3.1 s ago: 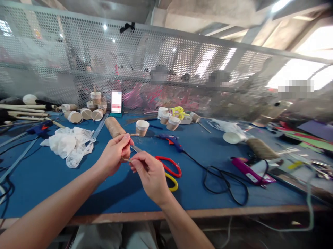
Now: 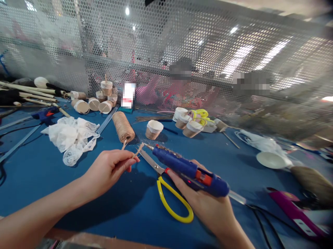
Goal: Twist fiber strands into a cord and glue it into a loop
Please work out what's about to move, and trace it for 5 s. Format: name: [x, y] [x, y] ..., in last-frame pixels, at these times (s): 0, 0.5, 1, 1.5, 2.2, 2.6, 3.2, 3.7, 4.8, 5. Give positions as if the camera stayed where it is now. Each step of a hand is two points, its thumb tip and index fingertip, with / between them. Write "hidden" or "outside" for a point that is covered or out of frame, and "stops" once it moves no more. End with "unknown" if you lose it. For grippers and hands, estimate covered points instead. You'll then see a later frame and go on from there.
short jute cord: [137, 154] [137, 153] [134, 148] [130, 150] stops
blue hot glue gun: [189, 172] [188, 174] [198, 173] [193, 177] [195, 179] [192, 181] [190, 183] [190, 182] [193, 180] [189, 179]
left hand: [133, 159]/[138, 163] [133, 159]/[137, 164] [131, 155]/[135, 164] [115, 138]/[116, 140] stops
right hand: [170, 168]/[170, 176] [171, 169]/[170, 177] [174, 171]/[172, 172] [170, 171]/[173, 175] [170, 173]/[175, 180] [168, 173]/[175, 180] [168, 175]/[176, 182] [169, 174]/[177, 182] [169, 174]/[179, 182] [167, 176]/[174, 182]

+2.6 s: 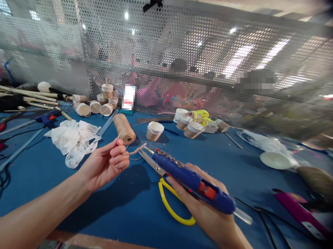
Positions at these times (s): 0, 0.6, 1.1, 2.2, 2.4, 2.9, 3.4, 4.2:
short jute cord: [132, 153] [132, 153] [133, 154] [132, 153] [132, 153] [129, 148] [128, 167] [155, 136]
blue hot glue gun: [193, 183] [191, 184] [190, 183] [194, 182] [190, 181] [198, 149] [187, 162] [194, 169]
left hand: [117, 142]/[117, 144] [118, 142]/[118, 144] [118, 144]/[117, 145] [117, 142]/[117, 144] [117, 142]/[117, 144] [114, 138]/[114, 139] [131, 142]/[139, 154] [152, 141]/[148, 144]
right hand: [169, 175]/[176, 181] [169, 177]/[177, 184] [170, 176]/[178, 183] [170, 175]/[180, 183] [168, 178]/[175, 184] [192, 150]/[198, 157] [185, 153]/[191, 163] [175, 142]/[174, 146]

